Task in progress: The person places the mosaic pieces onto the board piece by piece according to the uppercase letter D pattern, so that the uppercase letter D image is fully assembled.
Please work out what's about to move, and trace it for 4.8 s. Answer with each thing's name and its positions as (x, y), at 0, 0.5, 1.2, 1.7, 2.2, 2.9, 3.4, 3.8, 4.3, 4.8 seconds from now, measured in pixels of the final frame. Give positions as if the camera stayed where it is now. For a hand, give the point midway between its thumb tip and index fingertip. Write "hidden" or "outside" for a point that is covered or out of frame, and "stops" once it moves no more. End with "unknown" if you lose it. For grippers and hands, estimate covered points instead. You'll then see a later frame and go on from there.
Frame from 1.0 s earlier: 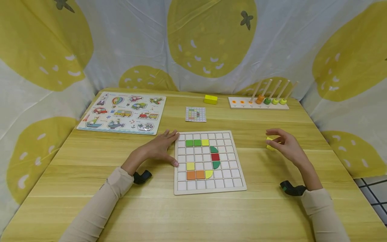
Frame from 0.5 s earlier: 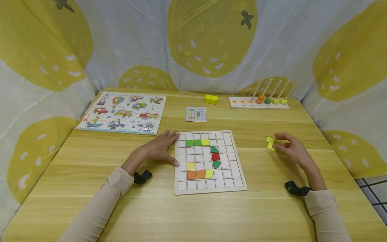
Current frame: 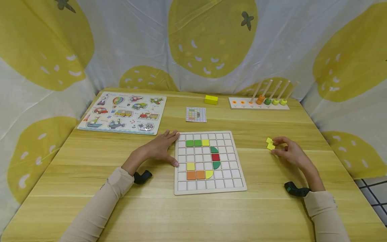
yellow square mosaic tile: (271, 147) (271, 146) (271, 145) (272, 143) (269, 142) (263, 141) (255, 141) (247, 141) (237, 141) (226, 141)
right hand: (270, 145) (268, 147) (269, 146) (270, 143) (267, 143) (261, 143) (253, 142) (245, 142) (235, 142) (224, 143)

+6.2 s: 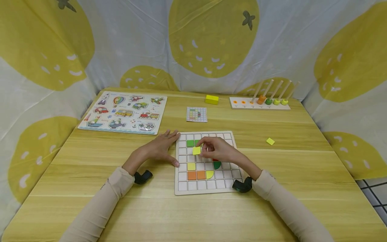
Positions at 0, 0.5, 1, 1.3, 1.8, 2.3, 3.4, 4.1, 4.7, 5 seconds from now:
yellow square mosaic tile: (197, 151) (192, 156) stops
right hand: (194, 152) (190, 156) (189, 158) (189, 159) (189, 158) (192, 156) (246, 134) (267, 134) (267, 140) (266, 141)

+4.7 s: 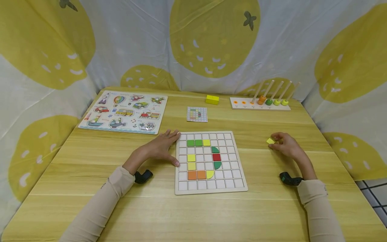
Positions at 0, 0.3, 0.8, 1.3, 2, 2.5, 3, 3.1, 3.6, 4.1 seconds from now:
yellow square mosaic tile: (270, 141) (270, 140) (269, 139) (266, 136) (253, 135) (238, 137) (227, 138) (225, 138) (208, 142) (197, 145)
right hand: (267, 141) (266, 141) (266, 140) (263, 136) (250, 135) (236, 138) (225, 140) (223, 140) (206, 143) (195, 147)

